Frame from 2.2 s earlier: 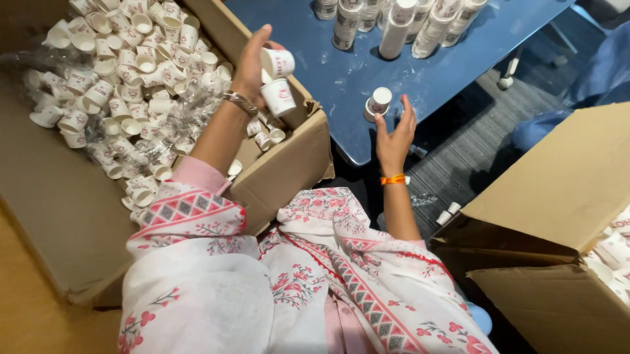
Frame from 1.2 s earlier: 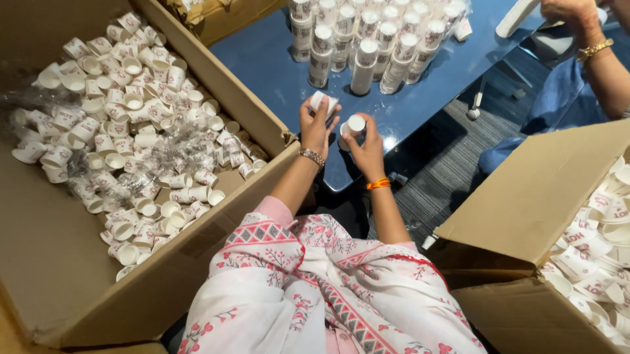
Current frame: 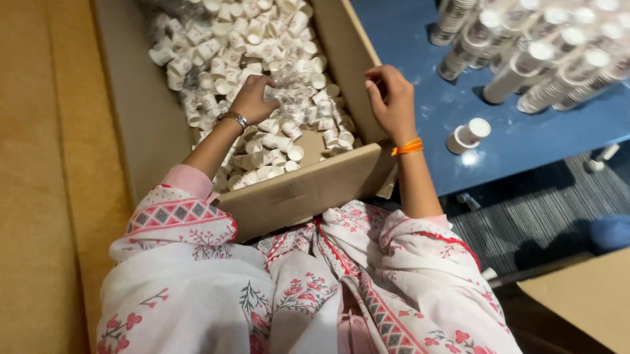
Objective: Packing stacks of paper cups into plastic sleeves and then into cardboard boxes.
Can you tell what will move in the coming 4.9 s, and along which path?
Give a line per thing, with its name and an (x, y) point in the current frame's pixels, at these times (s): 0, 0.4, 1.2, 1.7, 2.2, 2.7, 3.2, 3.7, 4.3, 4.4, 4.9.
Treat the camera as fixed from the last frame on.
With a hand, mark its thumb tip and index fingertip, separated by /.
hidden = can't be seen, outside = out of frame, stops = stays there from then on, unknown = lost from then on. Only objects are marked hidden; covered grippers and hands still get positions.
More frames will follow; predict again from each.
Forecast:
stack of nested paper cups: (468, 136) (468, 136) (468, 136) (468, 136) (468, 136) (463, 135) (461, 130) (477, 125) stops
white paper cup: hidden hidden hidden (359, 80) (477, 92) (471, 122) hidden hidden hidden hidden hidden
white paper cup: hidden hidden hidden (378, 96) (531, 147) (517, 134) (470, 121) hidden hidden hidden hidden
left hand: (280, 106)/(275, 88) (286, 56)/(279, 37) (308, 94)/(313, 69) (369, 98)/(369, 69) (484, 112)/(478, 79) (472, 144)/(474, 114) (448, 135)/(453, 121) (346, 89)/(345, 71) (309, 106)/(313, 87) (312, 108)/(320, 84) (318, 108)/(319, 90)
right hand: (373, 81)/(375, 74) (349, 104)/(351, 94) (350, 114)/(349, 104) (371, 92)/(374, 78) (546, 146)/(568, 138) (508, 129)/(551, 124) (446, 128)/(470, 121) (427, 109)/(434, 106) (348, 114)/(346, 101) (338, 112)/(336, 102) (338, 109)/(341, 97)

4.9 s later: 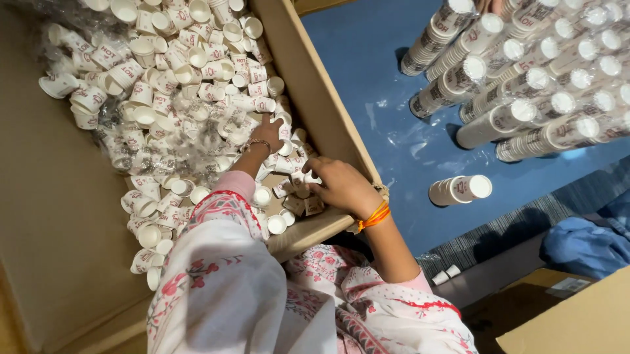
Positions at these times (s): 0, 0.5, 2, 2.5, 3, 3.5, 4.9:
stack of nested paper cups: (460, 190) (460, 190) (460, 190) (460, 190) (460, 190) (457, 206) (457, 248)
handful of printed paper cups: (282, 128) (310, 116) (414, 196) (412, 197) (419, 190) (422, 194) (414, 207)
white paper cup: hidden (278, 169) (332, 292) (325, 266) (562, 287) (496, 228) hidden
left hand: (282, 144)/(282, 123) (306, 136)/(309, 101) (416, 207)/(432, 177) (416, 205)/(435, 173) (419, 202)/(436, 170) (424, 203)/(440, 172) (429, 210)/(446, 195)
right hand: (308, 184)/(311, 167) (354, 156)/(364, 144) (420, 256)/(418, 255) (320, 266)/(322, 258) (538, 243)/(583, 247) (455, 199)/(516, 195) (454, 263)/(500, 266)

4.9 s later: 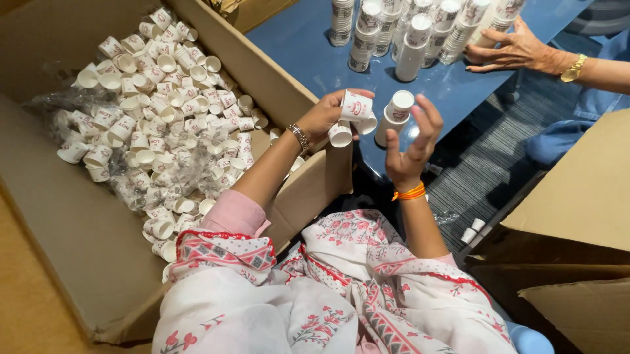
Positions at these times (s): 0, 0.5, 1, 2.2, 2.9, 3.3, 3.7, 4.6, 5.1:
stack of nested paper cups: (394, 118) (394, 118) (384, 115) (372, 113) (385, 114) (383, 118) (385, 100) stops
clear plastic sleeve: hidden hidden hidden hidden hidden (224, 114) (362, 105) (393, 142) (417, 141)
left hand: (361, 110)/(372, 96) (358, 108)/(368, 96) (365, 109)/(368, 92) (223, 99)/(211, 93) (210, 174)/(201, 170) (222, 101)/(221, 100) (304, 87)/(307, 81) (344, 111)/(339, 98) (372, 129)/(378, 140)
right hand: (387, 128)/(414, 108) (396, 101)/(409, 83) (370, 127)/(391, 104) (360, 134)/(380, 116) (368, 135)/(385, 116) (369, 139)/(389, 116) (447, 136)/(448, 90) (430, 141)/(433, 125) (470, 116)/(449, 107)

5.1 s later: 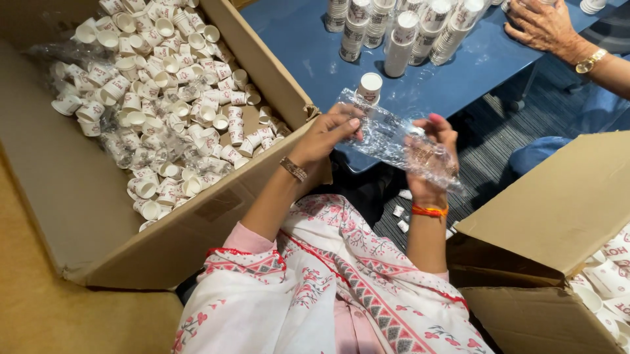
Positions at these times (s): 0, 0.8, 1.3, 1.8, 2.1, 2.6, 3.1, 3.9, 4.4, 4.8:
stack of nested paper cups: (366, 95) (366, 95) (367, 107) (374, 107) (374, 167) (401, 211) (392, 166) (380, 169) (429, 57) (433, 45)
clear plastic sleeve: (396, 144) (327, 112) (372, 80) (376, 99) (374, 170) (399, 201) (389, 157) (377, 169) (427, 59) (431, 48)
left hand: (355, 124)/(360, 137) (362, 96)/(364, 100) (354, 92)/(354, 115) (351, 120)/(349, 126) (367, 113)/(381, 121) (397, 152)/(403, 162) (385, 141)/(387, 138) (370, 123)/(372, 125) (384, 148)/(374, 123) (395, 111)/(345, 82)
right hand: (451, 128)/(433, 115) (395, 97)/(393, 89) (381, 102)/(379, 92) (382, 128)/(381, 124) (385, 132)/(385, 122) (412, 138)/(423, 135) (399, 148)/(408, 135) (368, 158)/(376, 135) (401, 79)/(427, 74) (402, 71)/(444, 59)

